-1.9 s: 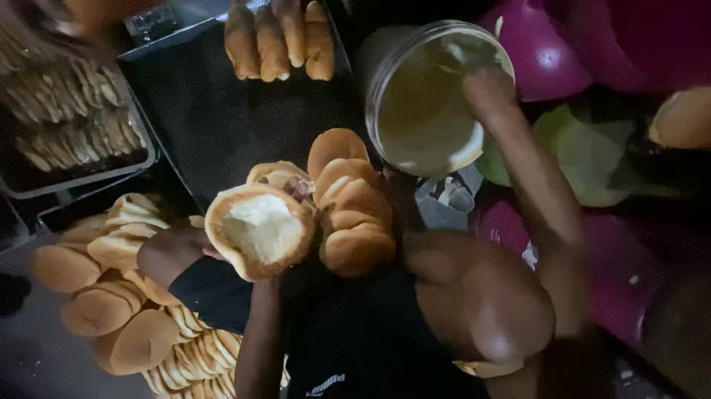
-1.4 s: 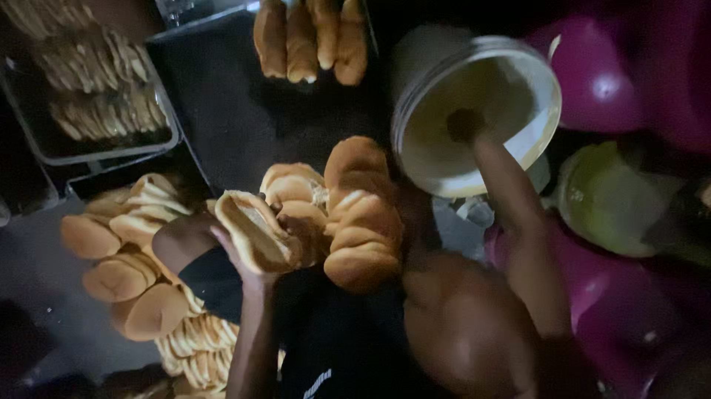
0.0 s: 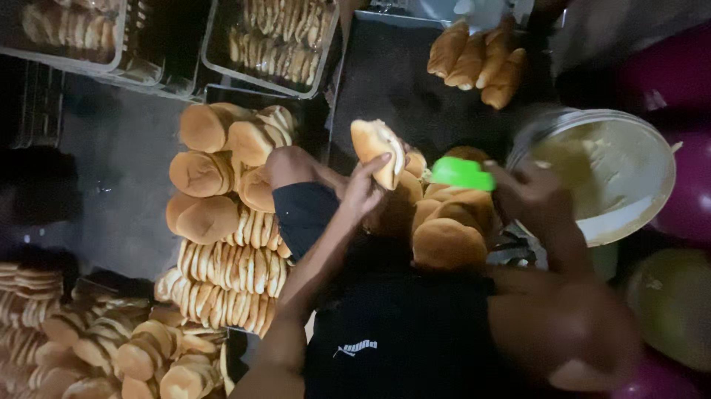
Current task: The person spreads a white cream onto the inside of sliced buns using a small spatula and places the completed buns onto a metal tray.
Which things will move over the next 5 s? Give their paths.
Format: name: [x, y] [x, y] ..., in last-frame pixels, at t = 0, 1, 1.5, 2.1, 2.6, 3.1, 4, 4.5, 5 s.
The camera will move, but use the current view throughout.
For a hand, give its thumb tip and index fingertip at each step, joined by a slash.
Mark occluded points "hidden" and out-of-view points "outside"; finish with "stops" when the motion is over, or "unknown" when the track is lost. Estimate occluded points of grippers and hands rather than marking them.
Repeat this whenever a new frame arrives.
green spatula: [462, 174] [582, 223] [575, 210] [568, 196] [587, 204] [459, 145] [483, 152] [571, 213] [583, 179]
sliced round bun: [378, 153] [443, 65] outside hidden hidden hidden hidden hidden hidden
sliced round bun: [394, 205] [394, 205] [394, 205] [382, 187] [389, 183] [392, 174] [398, 122] [390, 97] [435, 54]
left hand: [387, 156]/[393, 139] [443, 81]/[438, 68] [389, 219]/[405, 176] [391, 220]/[410, 180] [402, 210]/[403, 164] [358, 139]/[406, 141] [390, 115]/[405, 111] [397, 110]/[399, 90] [401, 119]/[391, 91]
right hand: [508, 186]/[490, 163] [577, 231]/[586, 227] [551, 156]/[555, 151] [573, 194]/[572, 187] [599, 227]/[592, 220] [478, 158]/[478, 143] [518, 168]/[508, 143] [561, 227]/[570, 225] [577, 208]/[589, 200]

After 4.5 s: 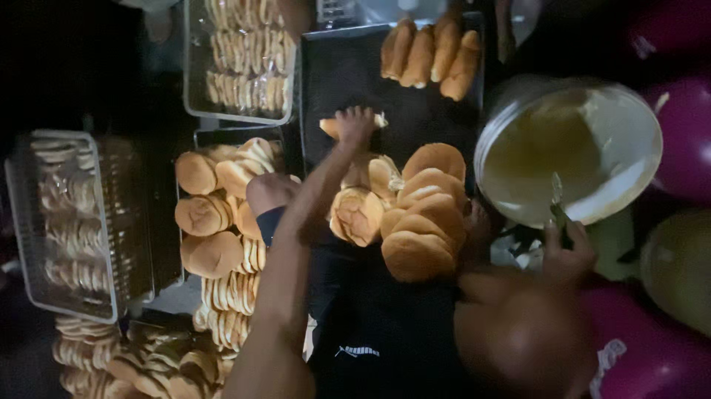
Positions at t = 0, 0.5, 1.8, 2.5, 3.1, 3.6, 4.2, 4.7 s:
green spatula: [558, 206] [565, 168] [555, 180] [401, 183] [377, 213] [401, 193] [554, 196] [575, 218]
sliced round bun: [352, 124] [372, 86] [372, 86] [372, 86] [372, 86] hidden hidden hidden
sliced round bun: [357, 215] [357, 215] [367, 217] [333, 203] [346, 209] [346, 187] [356, 130] [386, 73]
left hand: [368, 129]/[365, 110] [365, 146]/[350, 121] [371, 232]/[356, 185] [330, 177]/[357, 163] [331, 171]/[360, 170] [351, 169]/[367, 162] [375, 121]/[377, 117] [376, 132]/[376, 126]
right hand: [551, 223]/[561, 218] [564, 199]/[575, 188] [569, 202]/[568, 192] [422, 192]/[424, 186] [416, 202]/[387, 195] [429, 191]/[421, 174] [555, 220]/[564, 213] [570, 229]/[583, 225]

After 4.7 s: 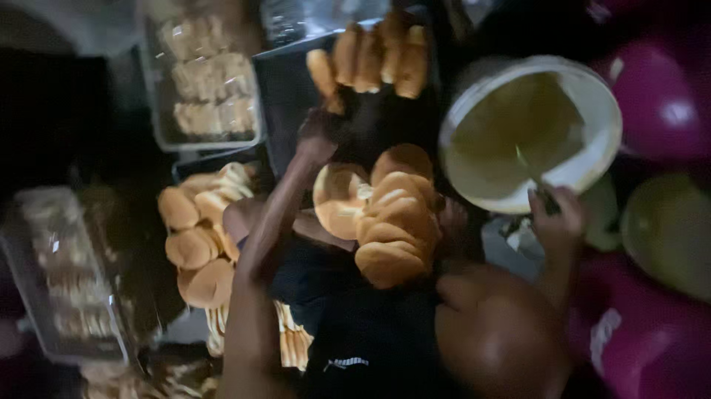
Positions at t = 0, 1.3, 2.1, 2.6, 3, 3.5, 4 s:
green spatula: [533, 180] [514, 167] [541, 159] [468, 139] [362, 168] [353, 190] [367, 192]
sliced round bun: [341, 205] [347, 205] [334, 183] [291, 179] [317, 184] [315, 209] [300, 198]
left hand: [333, 134]/[332, 128] [362, 230]/[335, 177] [326, 167]/[314, 162] [272, 178]/[300, 143] [308, 171]/[334, 144] [319, 171]/[340, 159] [321, 171]/[333, 157]
right hand: [531, 191]/[542, 184] [523, 177]/[526, 170] [560, 196]/[556, 186] [488, 158]/[485, 146] [377, 173]/[385, 170] [386, 177]/[361, 165] [399, 173]/[375, 165]

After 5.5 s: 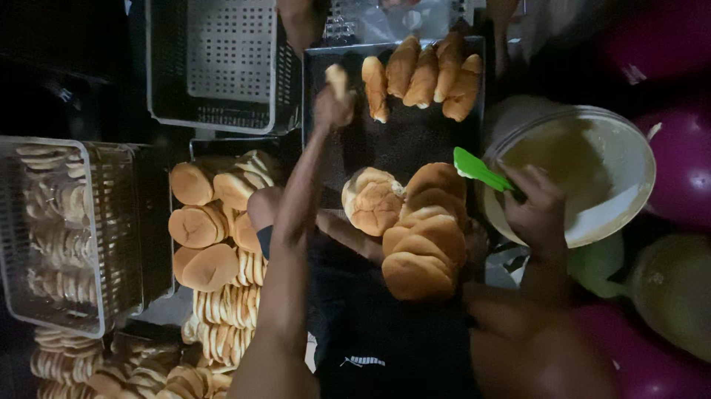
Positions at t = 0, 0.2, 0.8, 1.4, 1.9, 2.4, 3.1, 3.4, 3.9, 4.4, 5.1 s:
green spatula: [480, 171] [480, 177] [460, 175] [426, 156] [421, 151] [414, 149] [388, 187] [544, 192] [547, 146] [498, 167] [397, 211]
sliced round bun: [337, 82] [350, 91] [337, 134] [337, 134] [337, 134] [337, 134] hidden hidden hidden hidden hidden
sliced round bun: [373, 199] [373, 199] [368, 207] [382, 178] [330, 185] [333, 201] [344, 176] [349, 176] [359, 196] [365, 197] [366, 208]
left hand: [347, 94]/[331, 95] [363, 113]/[351, 101] [363, 204]/[360, 190] [382, 172]/[376, 157] [301, 188]/[322, 158] [296, 205]/[331, 170] [313, 181]/[335, 152] [327, 177]/[349, 164] [310, 196]/[344, 169] [323, 190]/[350, 172] [358, 182]/[376, 182]
right hand: [500, 187]/[501, 161] [499, 192]/[502, 168] [473, 199]/[472, 182] [436, 178]/[439, 175] [430, 164]/[433, 174] [440, 170]/[435, 152] [422, 213]/[410, 183] [562, 226]/[564, 216] [550, 168]/[551, 161] [547, 177]/[549, 172] [427, 216]/[411, 197]

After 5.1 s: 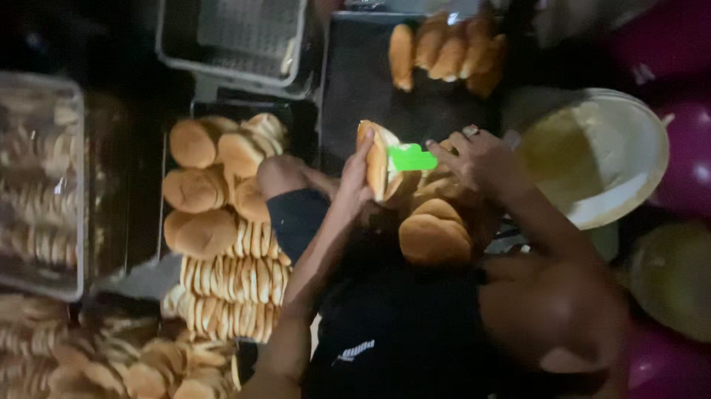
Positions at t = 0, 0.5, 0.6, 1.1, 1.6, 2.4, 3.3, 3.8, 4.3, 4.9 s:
green spatula: [412, 158] [455, 150] [497, 140] [527, 174] [528, 169] [528, 169] hidden hidden hidden [479, 165]
sliced round bun: [378, 160] [358, 135] [350, 111] [357, 106] [347, 72] [364, 95] [386, 58] stops
sliced round bun: [386, 174] [386, 174] [386, 174] [386, 174] [386, 174] [386, 174] [386, 174] [389, 172] [351, 162] [401, 178]
left hand: [371, 134]/[388, 138] [357, 131]/[369, 123] [352, 116]/[350, 102] [360, 106]/[360, 98] [350, 91]/[343, 73] [362, 90]/[362, 84] [392, 201]/[402, 146] [399, 203]/[397, 148] [363, 169]/[354, 146] [370, 157]/[398, 156]
right hand: [443, 165]/[429, 143] [488, 168]/[478, 141] [521, 165]/[519, 140] [528, 188]/[532, 180] [526, 181]/[532, 167] [526, 182]/[534, 171] [568, 162]/[583, 151] [550, 146]/[558, 138] [554, 141]/[558, 136] [503, 180]/[509, 168]

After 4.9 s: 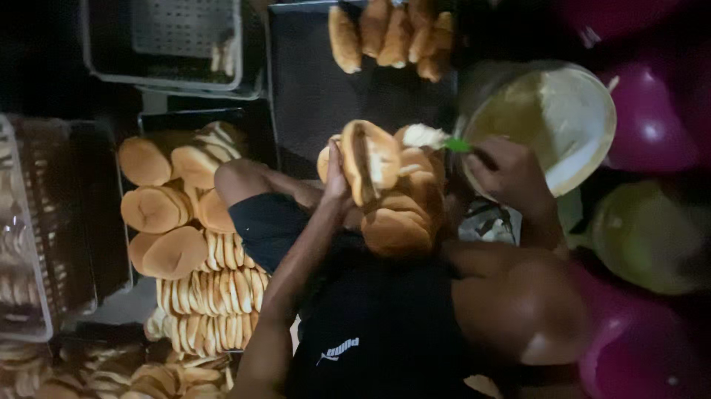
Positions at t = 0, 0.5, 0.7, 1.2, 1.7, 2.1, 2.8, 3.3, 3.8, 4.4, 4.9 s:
green spatula: [447, 142] [364, 148] [361, 143] [485, 127] [503, 149] [523, 99] [515, 119] [510, 133] [416, 149] [378, 154] [412, 157]
sliced round bun: [370, 162] [344, 159] [330, 136] [295, 104] [332, 68] [344, 28] stops
sliced round bun: hidden hidden hidden [338, 158] [338, 158] [338, 158] [346, 161] [322, 157] [361, 162] [348, 145] [329, 118]
left hand: [336, 142]/[365, 139] [321, 134]/[343, 130] [329, 130]/[342, 122] [289, 100]/[298, 91] [336, 62]/[324, 48] [352, 106]/[345, 70] [362, 182]/[342, 139] [339, 165]/[317, 137] [324, 140]/[364, 134] [332, 143]/[354, 136] [320, 112]/[336, 105]
right hand: [472, 156]/[477, 143] [403, 152]/[381, 134] [392, 168]/[381, 132] [498, 154]/[495, 137] [505, 166]/[511, 159] [536, 126]/[544, 118] [494, 108]/[496, 104] [518, 143]/[513, 140] [438, 161]/[437, 148] [411, 156]/[392, 139] [436, 167]/[429, 152]

